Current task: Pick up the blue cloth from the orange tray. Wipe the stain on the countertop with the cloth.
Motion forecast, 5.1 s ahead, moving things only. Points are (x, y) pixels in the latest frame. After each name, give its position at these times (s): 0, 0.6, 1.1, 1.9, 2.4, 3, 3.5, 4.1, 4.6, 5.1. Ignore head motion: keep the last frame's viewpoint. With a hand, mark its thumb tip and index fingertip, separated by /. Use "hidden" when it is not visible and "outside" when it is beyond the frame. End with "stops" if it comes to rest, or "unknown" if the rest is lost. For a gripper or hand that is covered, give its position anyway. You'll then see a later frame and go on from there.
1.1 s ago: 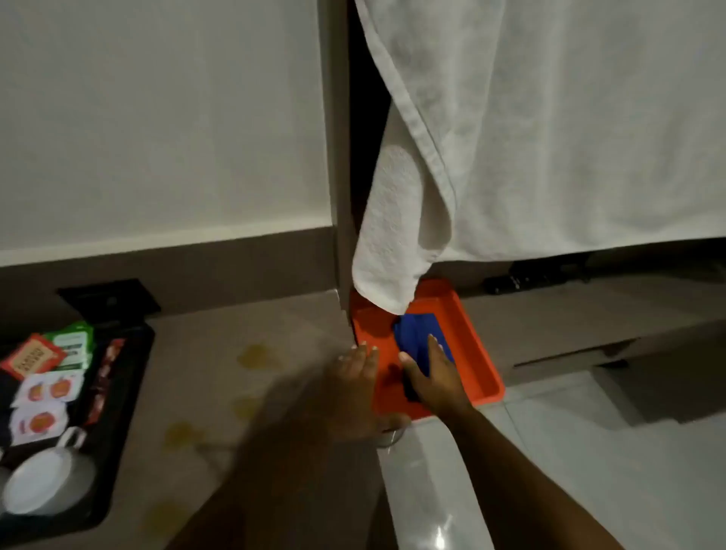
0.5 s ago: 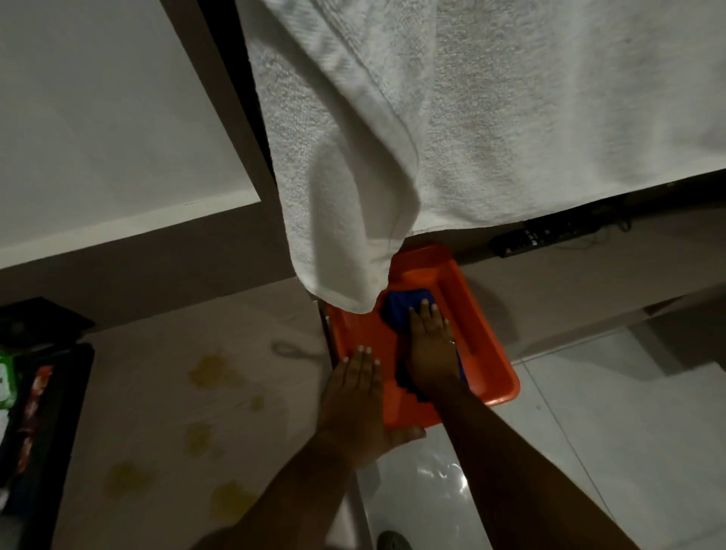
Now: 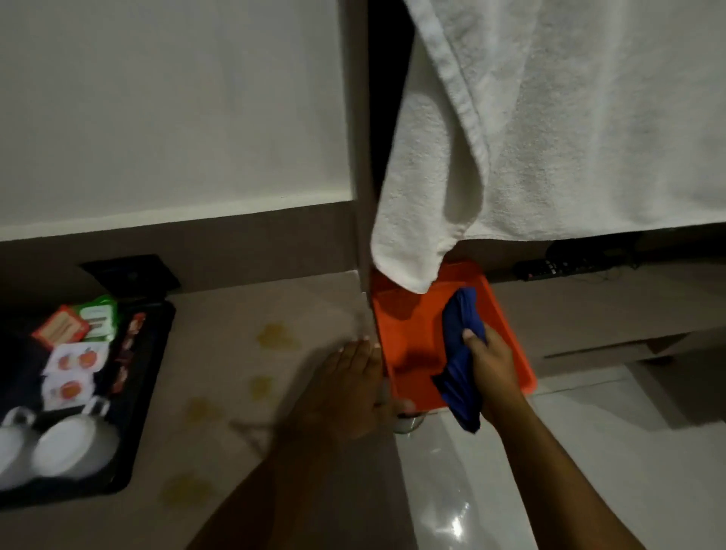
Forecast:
blue cloth: (461, 357) (351, 431) (335, 432) (289, 470) (270, 462) (256, 420) (249, 413) (325, 434) (179, 549) (252, 464)
left hand: (409, 401)/(377, 340) outside/(100, 525) outside (41, 537)/outside (41, 538)/outside (45, 535)/outside (45, 535)/outside (43, 537)/outside (40, 542)/outside (45, 537)/outside
right hand: (465, 332)/(456, 323) (328, 419)/(347, 382) (316, 425)/(333, 387) (274, 478)/(273, 430) (257, 462)/(252, 418) (233, 416)/(247, 377) (225, 410)/(233, 372) (307, 436)/(314, 393) outside/(163, 510) (235, 469)/(266, 424)

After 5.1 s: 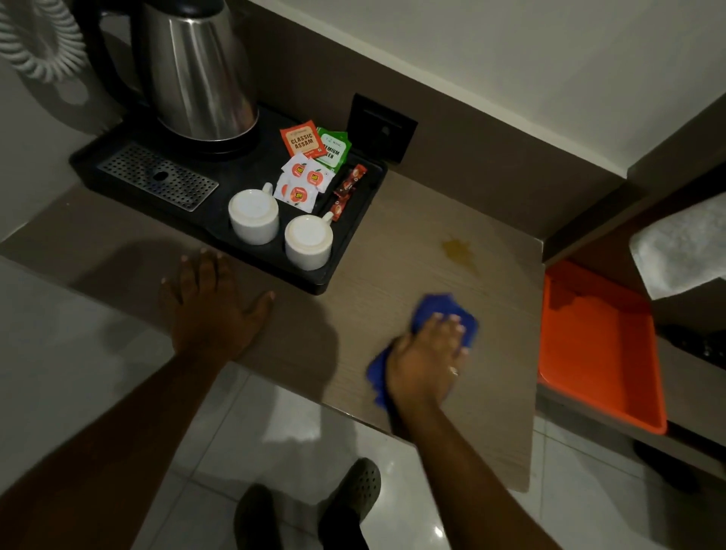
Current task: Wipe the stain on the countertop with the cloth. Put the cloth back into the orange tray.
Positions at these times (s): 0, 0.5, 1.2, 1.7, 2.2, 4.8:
blue cloth: (424, 340) (505, 335) (438, 282) (435, 251) (506, 261) (653, 367)
left hand: (268, 293)/(218, 260) (270, 294)/(220, 259) (270, 291)/(217, 257) (270, 288)/(216, 253) (271, 288)/(217, 252) (583, 391)/(551, 336)
right hand: (412, 335)/(447, 318) (490, 326)/(523, 316) (426, 285)/(438, 256) (421, 248)/(446, 231) (494, 255)/(523, 251) (673, 358)/(660, 345)

